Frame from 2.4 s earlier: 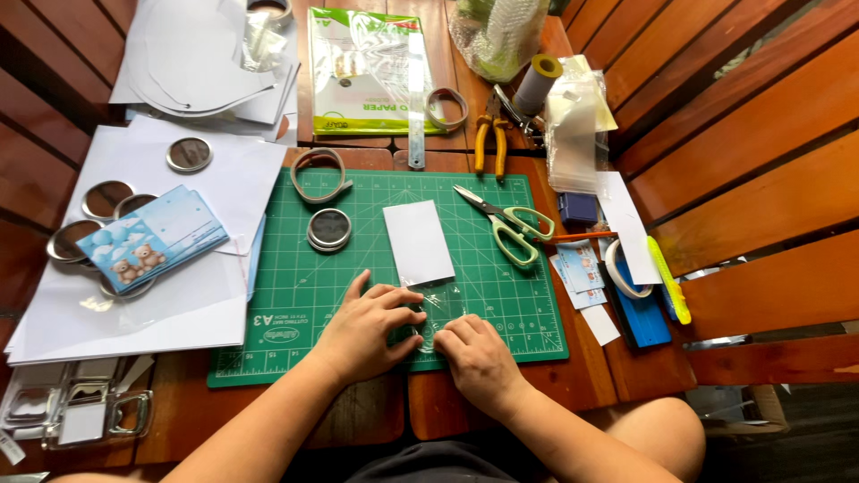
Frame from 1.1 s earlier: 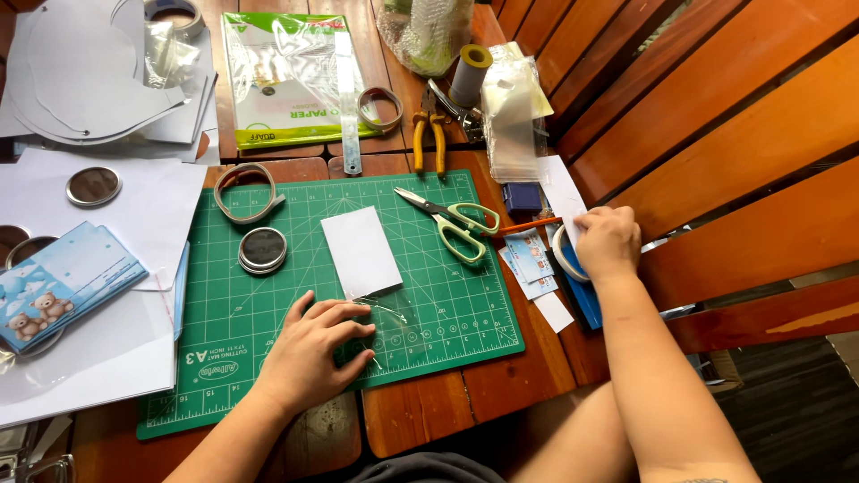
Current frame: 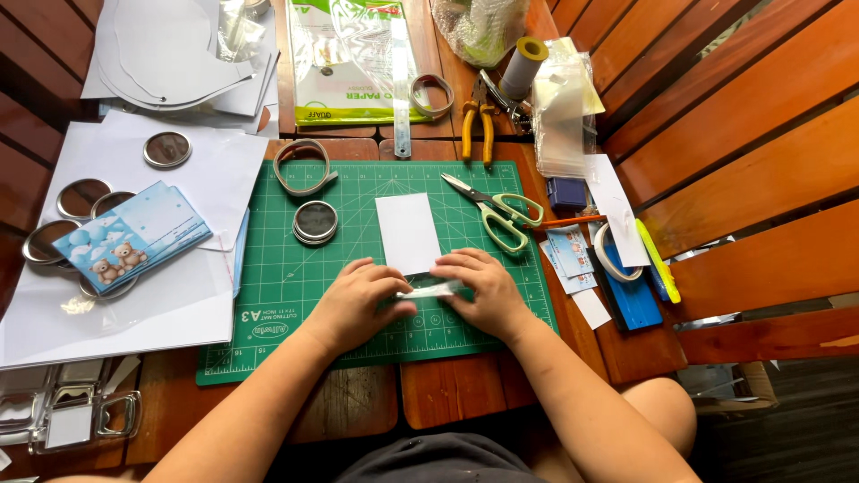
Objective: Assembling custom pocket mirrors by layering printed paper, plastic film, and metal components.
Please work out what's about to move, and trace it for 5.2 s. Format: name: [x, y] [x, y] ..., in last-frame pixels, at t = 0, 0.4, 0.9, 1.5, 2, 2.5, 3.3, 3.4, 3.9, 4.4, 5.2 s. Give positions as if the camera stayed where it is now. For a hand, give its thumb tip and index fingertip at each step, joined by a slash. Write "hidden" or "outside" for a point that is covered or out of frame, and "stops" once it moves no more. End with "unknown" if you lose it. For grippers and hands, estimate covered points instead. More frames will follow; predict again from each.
card packet in clear plastic sleeve: [408, 237] [412, 254] [408, 252] [414, 248] [423, 237] [424, 243] [412, 246] [412, 241] [415, 232] [414, 233] [423, 246]
left hand: [416, 308]/[407, 292] [401, 378]/[412, 295] [414, 293]/[409, 293] [413, 276]/[406, 275] [413, 272]/[405, 267] [406, 264]/[416, 269] [418, 289]/[413, 260] [410, 286]/[412, 258] [398, 276]/[414, 250] [412, 267]/[409, 250] [409, 265]/[405, 241]
right hand: [436, 295]/[428, 271] [442, 301]/[440, 302] [441, 283]/[442, 281] [439, 273]/[441, 268] [437, 276]/[443, 271] [440, 279]/[447, 271] [446, 288]/[438, 281] [447, 288]/[440, 280] [444, 268]/[447, 261] [443, 270]/[452, 266] [450, 259]/[455, 253]

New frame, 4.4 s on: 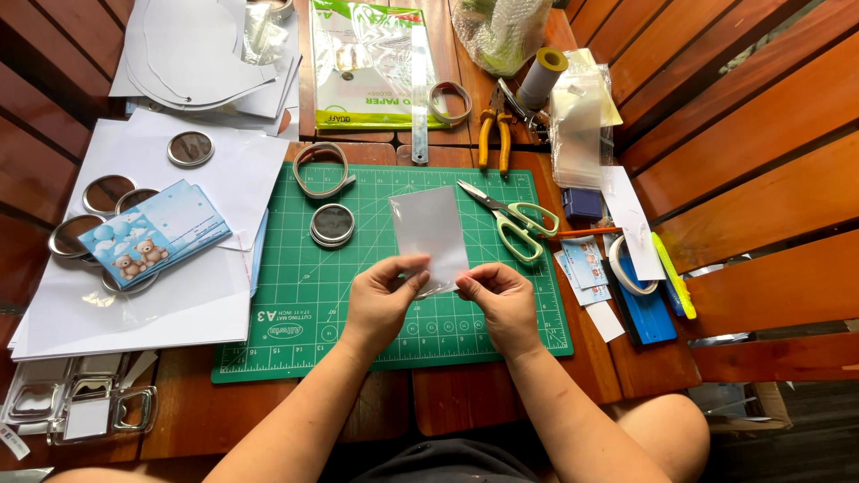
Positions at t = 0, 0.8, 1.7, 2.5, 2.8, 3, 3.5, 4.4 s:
card packet in clear plastic sleeve: [429, 239] [438, 252] [440, 255] [439, 260] [440, 267] [442, 266] [442, 267] [437, 282]
left hand: [428, 274]/[425, 256] [424, 270]/[420, 247] [424, 265]/[426, 253] [426, 267]/[423, 267] [428, 278]/[422, 254] [425, 276]/[439, 256] [426, 277]/[426, 239] [420, 255]/[425, 259]
right hand: [457, 277]/[466, 273] [465, 266]/[469, 260] [464, 268]/[470, 261] [459, 273]/[460, 265] [466, 278]/[453, 256] [465, 280]/[455, 247] [469, 273]/[464, 244] [461, 264]/[462, 268]

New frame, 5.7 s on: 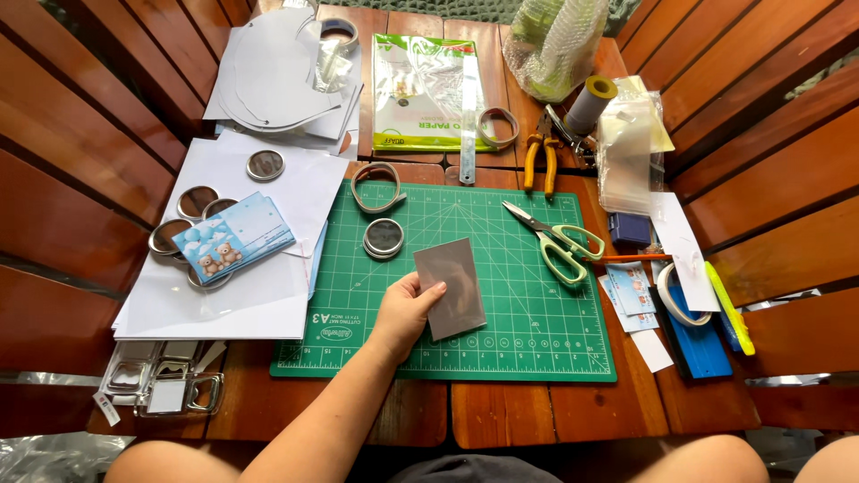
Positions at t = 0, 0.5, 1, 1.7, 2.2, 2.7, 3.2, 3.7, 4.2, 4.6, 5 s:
card packet in clear plastic sleeve: [450, 288] [450, 286] [448, 285] [470, 308] [472, 313] [474, 330] [464, 336] [468, 334] [470, 336] [481, 323] [390, 278]
left hand: [449, 280]/[447, 279] [422, 275]/[436, 274] [433, 297]/[433, 283] [441, 300]/[449, 284] [467, 303]/[473, 288] [475, 285]/[475, 284] [466, 274]/[466, 289] [447, 265]/[450, 290] [464, 275]/[462, 284] [488, 318]/[464, 264] [384, 267]/[356, 221]

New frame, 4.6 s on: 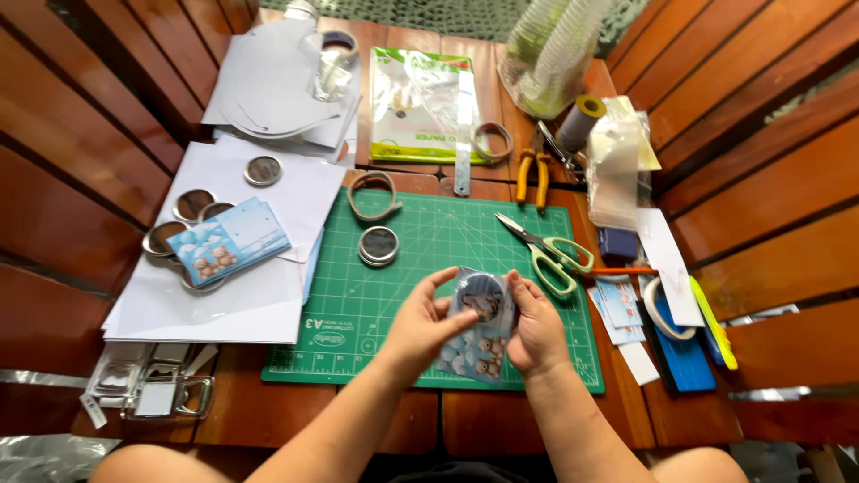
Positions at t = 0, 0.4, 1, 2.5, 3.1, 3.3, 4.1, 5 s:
card packet in clear plastic sleeve: [476, 326] [389, 279] [186, 143] [220, 162] stops
brown tape roll with loose end: [373, 196] [373, 196] [373, 196] [373, 196] [396, 188] [428, 208] [433, 288] [434, 294]
scissors with pale green handles: [542, 251] [542, 251] [542, 251] [542, 251] [542, 251] [542, 251] [539, 242] [508, 293]
left hand: [483, 322]/[460, 269] [382, 271]/[356, 225] [237, 141]/[241, 133] [420, 286]/[422, 278] [392, 197]/[405, 173] [428, 219]/[431, 186] [440, 291]/[435, 264] [446, 293]/[444, 268]
right hand: [512, 272]/[506, 285] [492, 292]/[495, 282] [472, 312]/[473, 305] [498, 312]/[497, 309] [493, 315]/[492, 313] [504, 311]/[504, 308] [548, 264]/[543, 239] [508, 327]/[499, 279]

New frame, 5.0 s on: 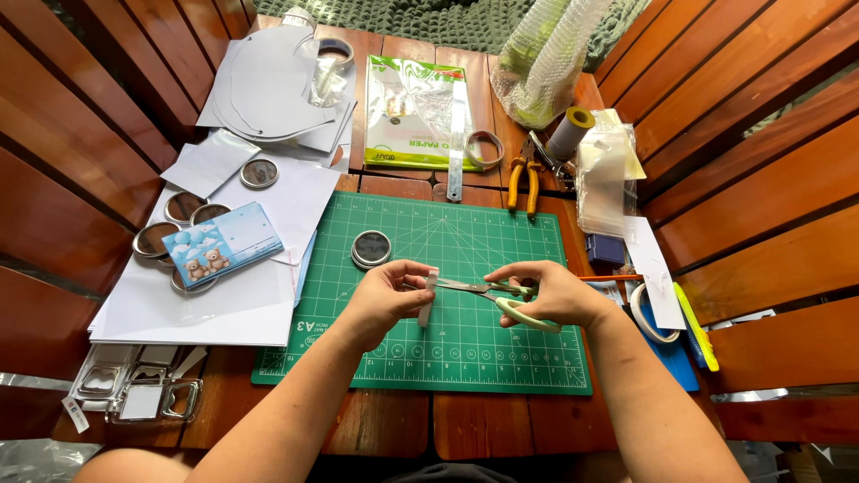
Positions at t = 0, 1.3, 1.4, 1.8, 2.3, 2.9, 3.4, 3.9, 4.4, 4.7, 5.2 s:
brown tape roll with loose end: [427, 297] [435, 295] [437, 283] [473, 241] stops
scissors with pale green handles: [499, 295] [508, 290] [526, 279] [560, 260] [566, 265] stops
round metal-rimmed pocket mirror: [372, 247] [372, 247] [372, 247] [372, 247] [372, 247] [372, 247] [372, 247] [376, 242] [381, 245] [378, 243] [409, 259]
small white piece of tape: hidden hidden hidden hidden [481, 268] [463, 283] [467, 278] [471, 274] [474, 273] [476, 270] [481, 269]
left hand: [439, 295]/[436, 271] [445, 302]/[444, 269] [444, 295]/[439, 247] [466, 262]/[493, 224] [472, 287]/[482, 266] [451, 298]/[462, 282] [438, 293]/[437, 265] [385, 255]/[374, 229] [388, 261]/[383, 255] [365, 236]/[369, 227] [411, 270]/[399, 236]
right hand: [499, 329]/[490, 282] [508, 327]/[498, 271] [522, 318]/[520, 272] [555, 274]/[574, 252] [501, 270]/[500, 260] [469, 288]/[471, 280] [459, 294]/[462, 293] [468, 298]/[472, 279] [469, 299]/[475, 279] [470, 297]/[478, 277] [475, 295]/[483, 276]

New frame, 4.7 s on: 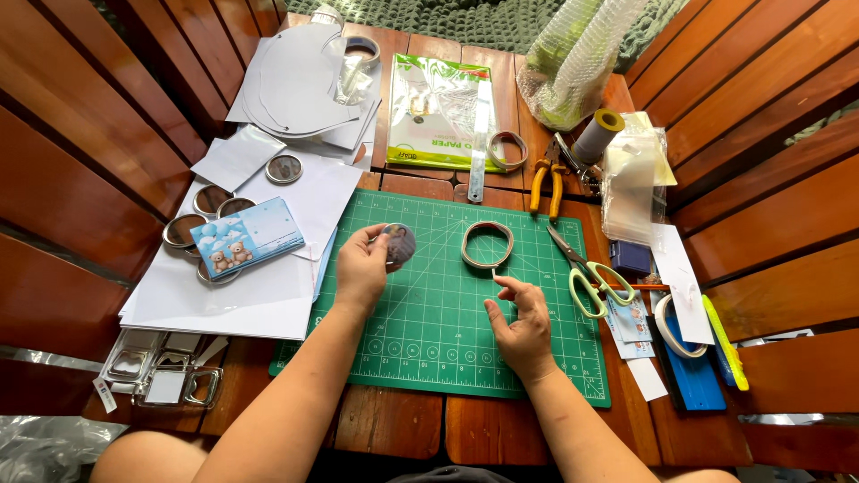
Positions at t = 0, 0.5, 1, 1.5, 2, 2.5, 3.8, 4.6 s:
round metal-rimmed pocket mirror: [396, 243] [426, 260] [424, 264] [415, 275] [414, 276] [413, 276] [445, 300] [447, 282]
small white piece of tape: [494, 274] [499, 273] [499, 272] [499, 270] [499, 270] [498, 270] [447, 285] hidden
left hand: [383, 235]/[388, 226] [428, 271]/[417, 236] [422, 254]/[428, 241] [404, 240]/[437, 253] [402, 243]/[436, 255] [403, 244]/[436, 255] [450, 295]/[448, 276] [452, 278]/[455, 270]
right hand: [487, 301]/[495, 280] [492, 299]/[501, 280] [491, 301]/[501, 279] [491, 302]/[500, 278] [491, 302]/[501, 277] [490, 302]/[500, 279] [456, 299]/[480, 246] [477, 280]/[486, 267]

